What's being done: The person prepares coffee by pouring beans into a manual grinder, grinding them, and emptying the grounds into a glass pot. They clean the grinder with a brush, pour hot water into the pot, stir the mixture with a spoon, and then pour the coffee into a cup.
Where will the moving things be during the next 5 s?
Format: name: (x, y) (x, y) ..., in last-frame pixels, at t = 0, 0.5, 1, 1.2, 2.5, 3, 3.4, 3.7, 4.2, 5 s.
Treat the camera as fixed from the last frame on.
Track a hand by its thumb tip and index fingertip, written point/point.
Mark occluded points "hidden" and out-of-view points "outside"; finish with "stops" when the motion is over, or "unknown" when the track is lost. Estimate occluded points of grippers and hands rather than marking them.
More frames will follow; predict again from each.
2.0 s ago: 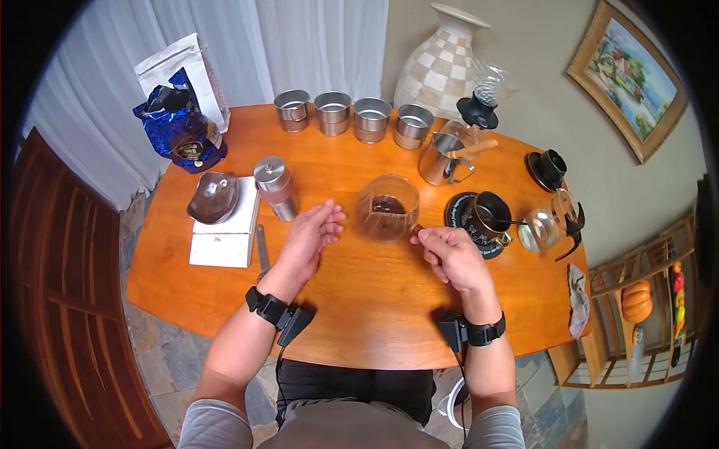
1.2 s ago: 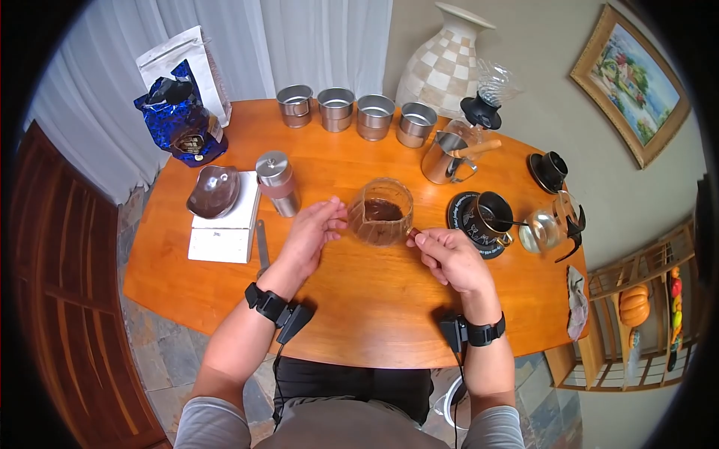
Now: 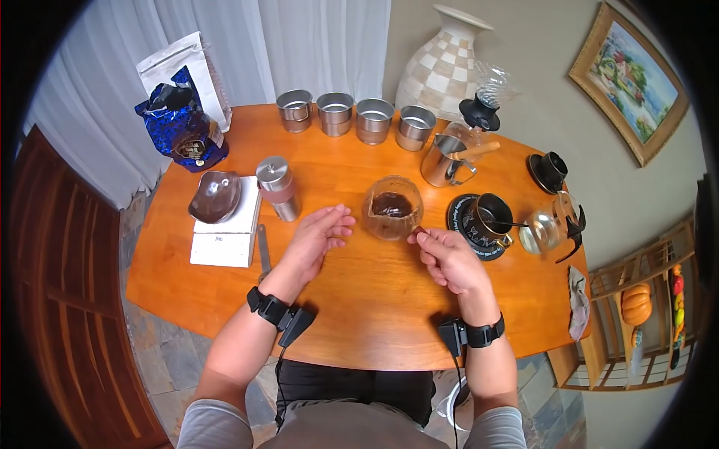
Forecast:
ribbed glass coffee pot with wooden handle: (392, 208) (404, 199) (391, 212) (400, 206) (399, 199) (392, 206) (401, 198) (397, 204) stops
right hand: (419, 234)/(411, 244) (425, 231)/(421, 245) (419, 239)/(412, 247) (422, 236)/(416, 242) (425, 229)/(417, 239) (420, 235)/(413, 242) (430, 224)/(421, 234) (422, 233)/(416, 244) (426, 228)/(416, 238) (419, 236)/(417, 252)

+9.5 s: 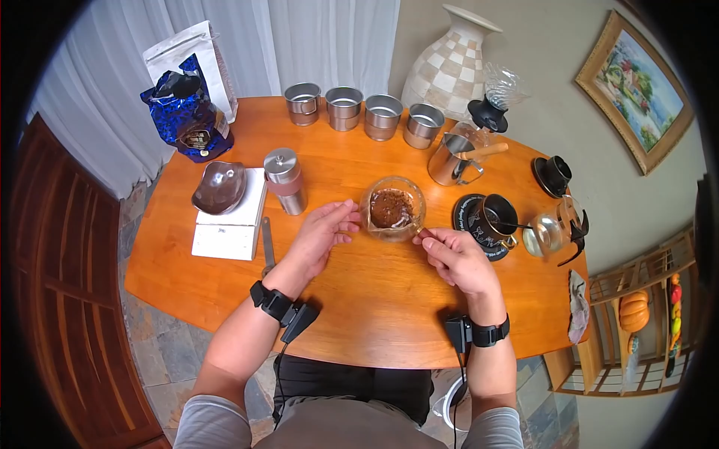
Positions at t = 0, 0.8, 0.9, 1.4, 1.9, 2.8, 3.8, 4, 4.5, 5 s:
right hand: (424, 239)/(415, 243) (431, 232)/(421, 240) (435, 228)/(423, 236) (431, 234)/(418, 236) (431, 232)/(421, 239) (428, 236)/(425, 247) (427, 238)/(422, 248) (430, 232)/(420, 242) (427, 238)/(416, 241) (431, 231)/(419, 240)

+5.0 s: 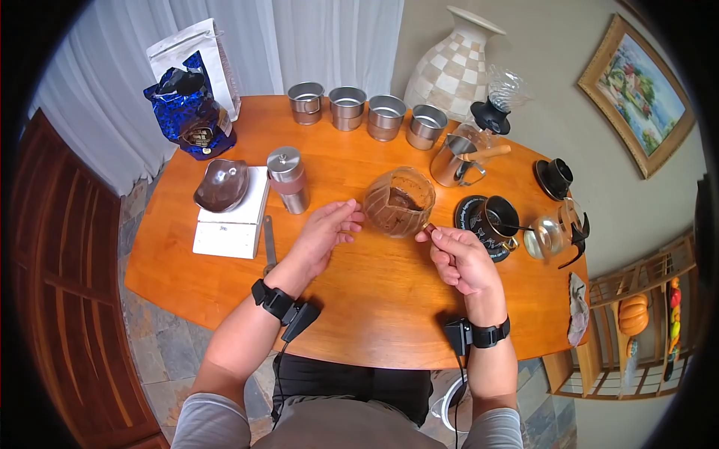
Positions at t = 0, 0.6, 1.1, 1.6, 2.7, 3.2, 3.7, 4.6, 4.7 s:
ribbed glass coffee pot with wooden handle: (399, 203) (402, 202) (401, 202) (404, 204) (385, 218) (386, 217) (387, 221) (403, 216) (393, 220)
left hand: (351, 201)/(360, 208) (351, 202)/(360, 208) (351, 201)/(359, 209) (351, 202)/(360, 209) (352, 200)/(361, 211) (350, 197)/(358, 206) (338, 192)/(350, 202) stops
right hand: (433, 232)/(421, 240) (429, 239)/(420, 242) (432, 235)/(421, 242) (431, 237)/(422, 240) (423, 241)/(411, 252) (425, 242)/(414, 251) (425, 247)/(416, 255) (431, 246)/(433, 243) (429, 246)/(429, 245)

